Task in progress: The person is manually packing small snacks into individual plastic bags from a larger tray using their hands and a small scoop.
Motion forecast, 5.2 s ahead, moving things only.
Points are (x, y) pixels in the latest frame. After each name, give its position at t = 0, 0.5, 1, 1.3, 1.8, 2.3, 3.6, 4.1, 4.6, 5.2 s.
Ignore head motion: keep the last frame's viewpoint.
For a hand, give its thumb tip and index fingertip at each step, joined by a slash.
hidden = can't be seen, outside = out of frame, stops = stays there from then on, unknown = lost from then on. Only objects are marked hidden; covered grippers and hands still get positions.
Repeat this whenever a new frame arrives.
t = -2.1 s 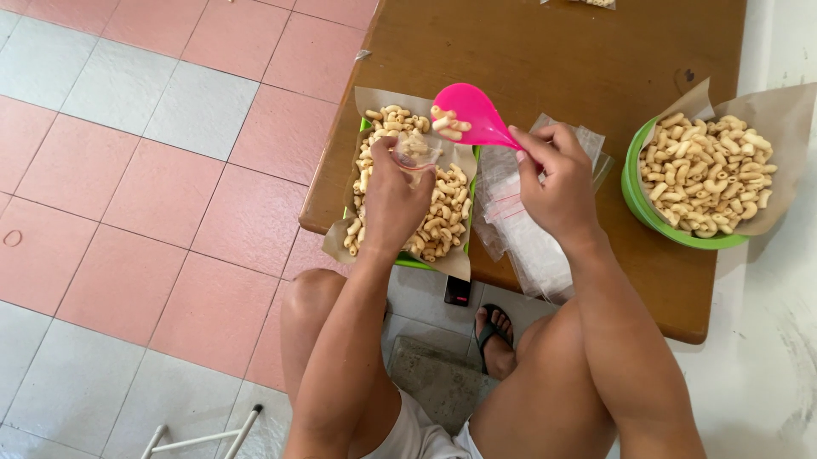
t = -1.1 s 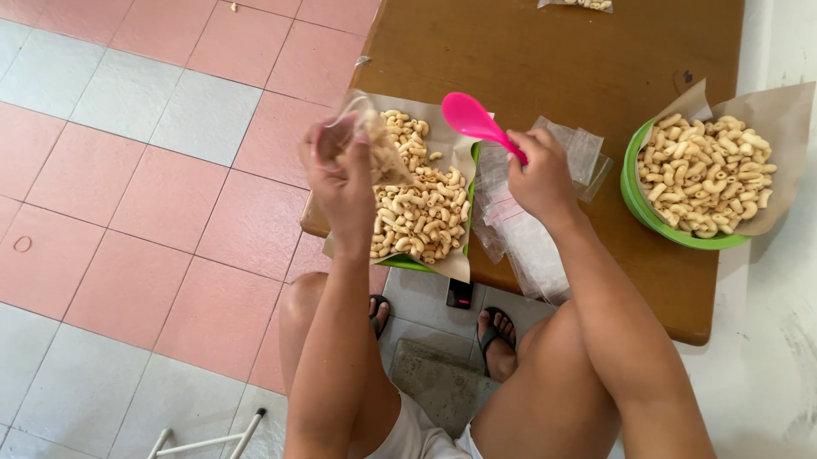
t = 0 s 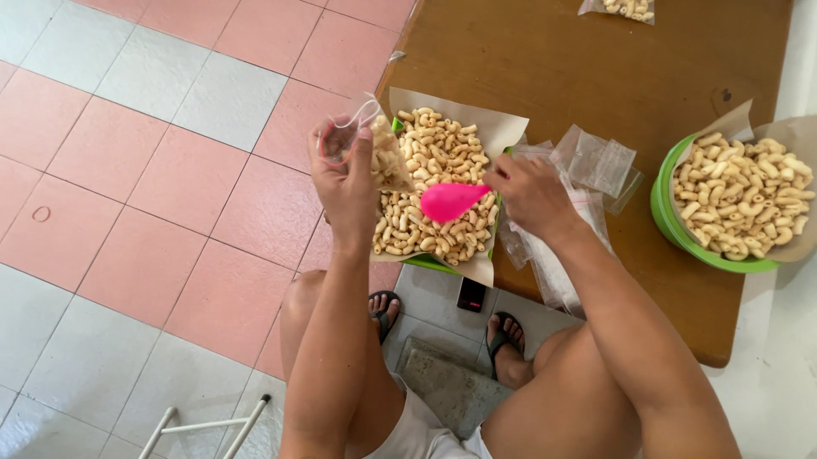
pink plastic scoop: (457, 200) (456, 184) (471, 150) (418, 171) (489, 139) (523, 214) (492, 221) (515, 192) (531, 174) (573, 158)
small clear zip bag of snacks: (374, 148) (360, 157) (341, 162) (338, 165) (318, 177) (337, 178) (445, 158) (453, 166) (484, 190) (482, 179)
left hand: (370, 134)/(347, 123) (354, 143)/(329, 131) (337, 148)/(310, 134) (333, 151)/(306, 136) (313, 161)/(287, 147) (340, 170)/(325, 151) (455, 159)/(443, 130) (463, 182)/(442, 154) (500, 210)/(475, 182) (506, 191)/(483, 163)
right hand: (506, 179)/(495, 180) (506, 173)/(496, 182) (515, 162)/(507, 162) (469, 179)/(454, 167) (521, 163)/(519, 148) (567, 223)/(562, 225) (522, 233)/(521, 230) (556, 214)/(551, 208) (567, 209)/(571, 195) (589, 199)/(601, 187)

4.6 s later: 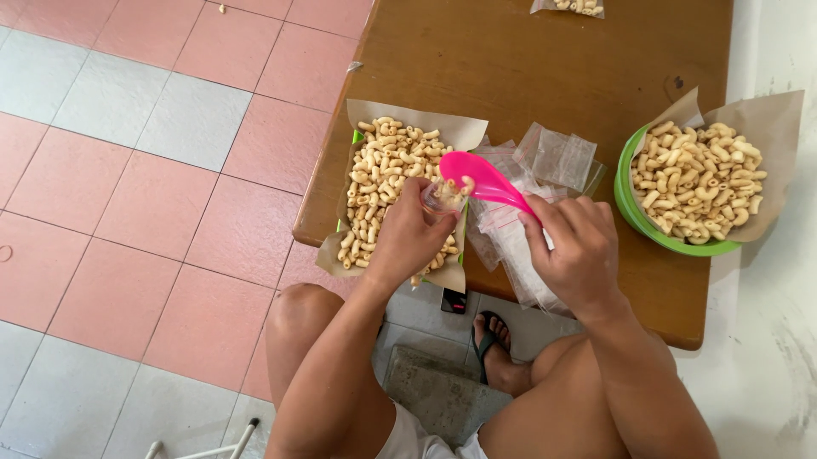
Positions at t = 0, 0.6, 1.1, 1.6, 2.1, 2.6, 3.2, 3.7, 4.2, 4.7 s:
pink plastic scoop: (485, 181) (522, 163) (516, 151) (565, 133) (593, 112) (473, 168) (471, 200) (460, 189) (468, 183) (487, 165)
small clear zip bag of snacks: (443, 199) (437, 190) (475, 215) (493, 222) (452, 179) (342, 157) (336, 164) (329, 169) (378, 181) (420, 196)
left hand: (460, 219)/(434, 192) (461, 200)/(437, 173) (493, 235)/(476, 196) (509, 255)/(482, 196) (465, 206)/(445, 164) (386, 171)/(344, 146) (375, 175)/(333, 152) (366, 178)/(326, 158) (392, 217)/(360, 175) (417, 233)/(393, 204)
right hand: (523, 213)/(526, 199) (541, 202)/(552, 190) (497, 208)/(496, 203) (525, 205)/(520, 198) (589, 165)/(543, 158) (503, 194)/(499, 179) (495, 224)/(500, 224) (491, 209)/(482, 201) (506, 206)/(495, 193) (535, 194)/(527, 178)

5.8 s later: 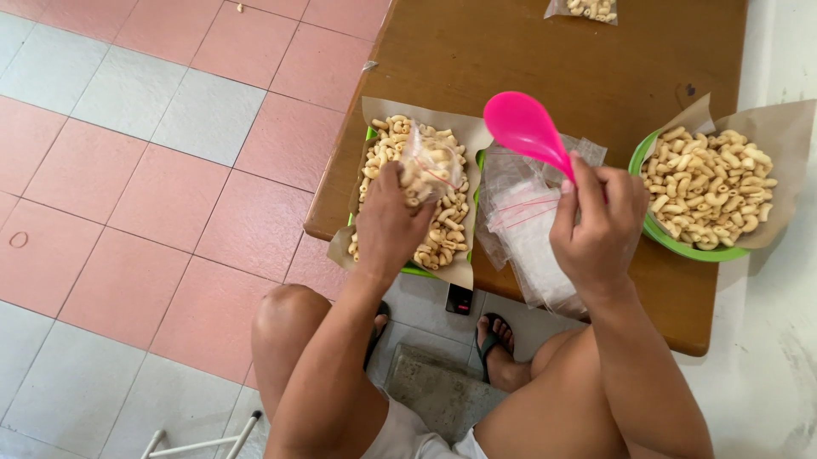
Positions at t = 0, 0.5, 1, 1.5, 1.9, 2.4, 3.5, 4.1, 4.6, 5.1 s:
pink plastic scoop: (529, 131) (569, 111) (491, 142) (492, 132) (478, 127) (466, 140) (485, 145) (473, 135) (494, 131) (464, 162)
small clear zip bag of snacks: (429, 167) (352, 187) (331, 150) (331, 149) (357, 148) (375, 142) (403, 161) (419, 170) (418, 176) (454, 213)
left hand: (439, 201)/(405, 173) (398, 210)/(358, 169) (350, 168)/(327, 156) (348, 160)/(328, 147) (374, 164)/(347, 132) (391, 155)/(362, 121) (417, 182)/(387, 143) (430, 192)/(402, 152) (430, 201)/(402, 150) (462, 239)/(447, 187)
right hand: (575, 180)/(573, 157) (607, 160)/(607, 141) (529, 173)/(526, 160) (523, 168)/(518, 147) (512, 158)/(502, 141) (503, 164)/(491, 154) (532, 171)/(514, 158) (528, 168)/(513, 151) (531, 169)/(530, 143) (481, 195)/(484, 202)

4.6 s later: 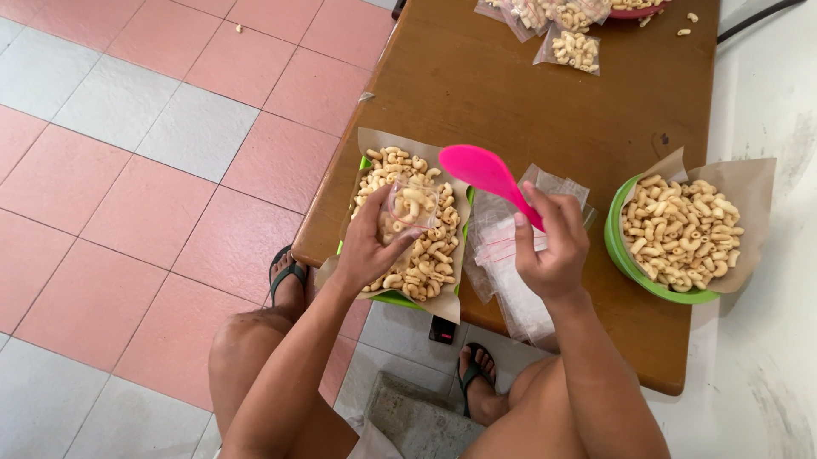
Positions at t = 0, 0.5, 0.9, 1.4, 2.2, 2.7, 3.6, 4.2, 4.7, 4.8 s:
pink plastic scoop: (488, 173) (456, 199) (495, 175) (455, 232) (521, 165) (479, 190) (454, 179) (470, 173) stops
small clear zip bag of snacks: (411, 210) (445, 247) (453, 253) (426, 258) (395, 208) (340, 190) (348, 193) (354, 192) stops
left hand: (422, 235)/(397, 185) (452, 273)/(439, 221) (455, 281)/(443, 224) (447, 268)/(430, 221) (420, 233)/(389, 198) (383, 210)/(340, 184) (388, 210)/(343, 184) (392, 213)/(348, 188) stops
right hand: (521, 212)/(522, 187) (471, 231)/(475, 239) (474, 225)/(476, 230) (476, 247)/(474, 232) (517, 206)/(511, 201) (508, 229)/(501, 205) (483, 198)/(472, 190) (507, 199)/(494, 186) stops

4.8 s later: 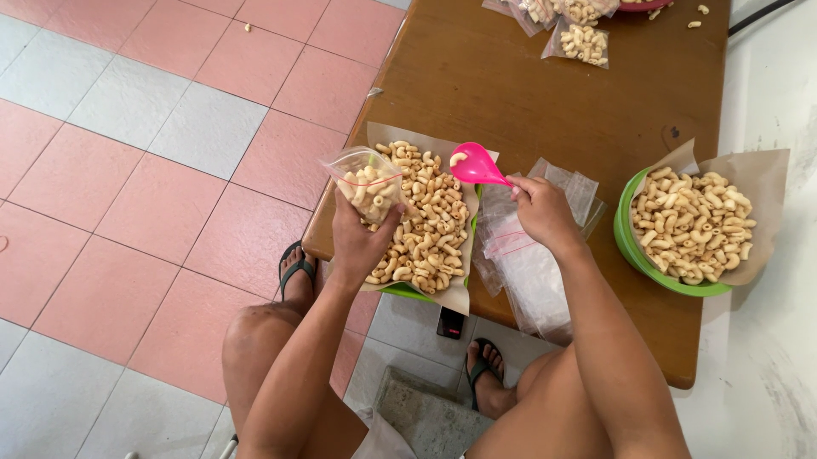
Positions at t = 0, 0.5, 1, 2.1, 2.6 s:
pink plastic scoop: (479, 167) (479, 170) (477, 168) (491, 143) (461, 174)
small clear zip bag of snacks: (366, 185) (368, 186) (370, 186) (417, 194) (447, 233)
left hand: (403, 205)/(360, 181) (403, 207)/(360, 180) (405, 208)/(362, 182) (420, 234)/(392, 190) (439, 265)/(434, 207)
right hand: (517, 192)/(504, 181) (518, 194)/(505, 182) (518, 192)/(505, 180) (524, 189)/(526, 165) (481, 217)/(482, 213)

